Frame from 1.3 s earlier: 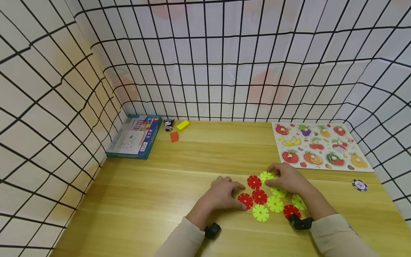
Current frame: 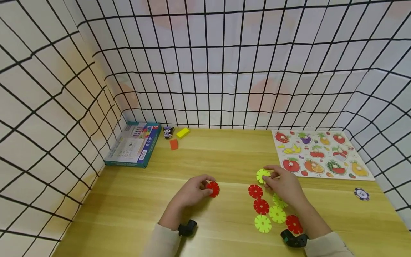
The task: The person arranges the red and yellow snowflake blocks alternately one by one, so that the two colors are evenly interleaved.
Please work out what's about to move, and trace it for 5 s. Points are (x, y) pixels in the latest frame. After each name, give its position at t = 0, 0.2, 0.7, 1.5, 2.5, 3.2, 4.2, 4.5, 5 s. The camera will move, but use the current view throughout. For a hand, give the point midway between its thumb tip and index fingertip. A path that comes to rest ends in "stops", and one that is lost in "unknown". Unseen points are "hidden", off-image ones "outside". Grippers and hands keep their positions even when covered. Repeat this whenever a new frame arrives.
red snowflake block: (213, 189) (199, 182) (167, 177) (152, 179) stops
yellow snowflake block: (263, 176) (251, 177) (212, 179) (169, 184) (164, 180) stops
left hand: (218, 186) (202, 178) (169, 174) (156, 179) (152, 179) (165, 176) stops
right hand: (265, 173) (252, 174) (214, 177) (172, 182) (168, 179) (173, 177) (258, 189) (258, 190) (256, 186)

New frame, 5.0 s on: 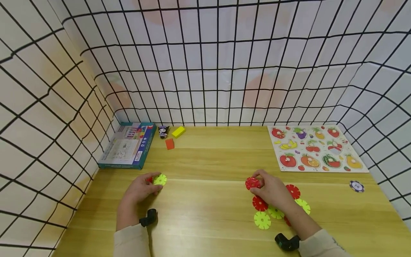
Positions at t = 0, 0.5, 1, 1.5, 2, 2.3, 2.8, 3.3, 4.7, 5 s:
red snowflake block: (253, 183) (241, 180) (202, 184) (177, 180) (172, 181) stops
left hand: (164, 179) (165, 179) (164, 179) (164, 179) (164, 179) (164, 179) (174, 179) stops
right hand: (254, 183) (243, 178) (204, 182) (180, 178) (176, 179) (177, 179) (188, 184) (236, 196) (279, 192) (279, 194)

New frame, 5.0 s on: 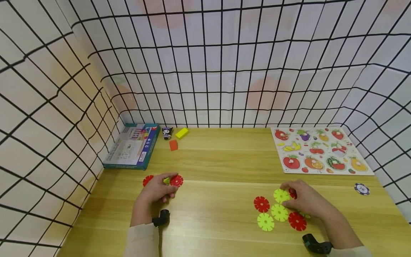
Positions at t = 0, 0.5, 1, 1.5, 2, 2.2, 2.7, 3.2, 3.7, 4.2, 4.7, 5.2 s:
yellow snowflake block: (281, 196) (276, 190) (244, 182) (206, 184) (190, 180) stops
red snowflake block: (261, 204) (261, 204) (261, 204) (261, 204) (261, 204) (261, 204) (261, 204) (261, 204) (261, 204) (261, 204) (263, 201) (252, 195)
left hand: (180, 181) (181, 180) (180, 181) (181, 180) (181, 181) (180, 181) (183, 180) (196, 179) stops
right hand: (282, 195) (277, 187) (247, 179) (210, 180) (195, 179) (195, 178) (196, 179) (209, 185) (248, 191) (264, 201) (266, 201) (255, 191)

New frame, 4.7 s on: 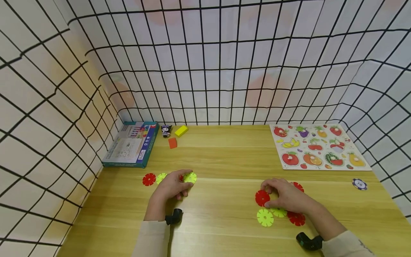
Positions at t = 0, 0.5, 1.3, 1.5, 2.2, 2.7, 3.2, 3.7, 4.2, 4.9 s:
red snowflake block: (263, 198) (252, 191) (210, 179) (206, 178) stops
yellow snowflake block: (265, 218) (265, 218) (265, 218) (265, 218) (265, 218) (265, 218) (265, 218) (265, 215) (260, 218) (254, 219)
left hand: (196, 178) (196, 178) (196, 178) (196, 178) (196, 178) (198, 178) (211, 178) stops
right hand: (265, 197) (254, 188) (213, 177) (210, 176) (214, 176) (249, 186) (267, 212) (264, 215) (262, 217) (255, 216)

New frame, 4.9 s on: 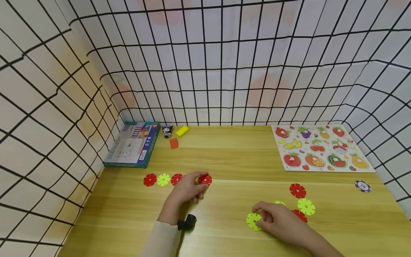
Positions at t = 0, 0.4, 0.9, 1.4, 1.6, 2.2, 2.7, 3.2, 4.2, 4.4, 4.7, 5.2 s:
yellow snowflake block: (255, 221) (230, 192) (219, 179) stops
red snowflake block: (297, 191) (297, 191) (297, 191) (297, 191) (297, 191) (297, 191) (298, 190) (291, 187) (233, 182) stops
left hand: (211, 179) (211, 180) (211, 179) (212, 180) (216, 180) (225, 179) (224, 179) (224, 179) (224, 180) (224, 180) (224, 180) (229, 178)
right hand: (256, 218) (233, 189) (223, 177) (226, 176) (238, 179) (296, 187) (298, 189) (291, 181) (237, 181) (238, 179) (242, 177) (271, 195)

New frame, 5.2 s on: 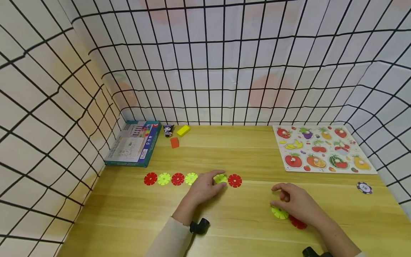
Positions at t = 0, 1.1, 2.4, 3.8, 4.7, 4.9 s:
yellow snowflake block: (279, 211) (280, 208) (250, 180) stops
red snowflake block: (297, 222) hidden hidden (299, 218) (279, 189) (272, 181)
left hand: (230, 178) (240, 180) (241, 180) (256, 180) stops
right hand: (273, 196) (279, 204) (254, 176) (297, 218) (278, 185) (272, 178)

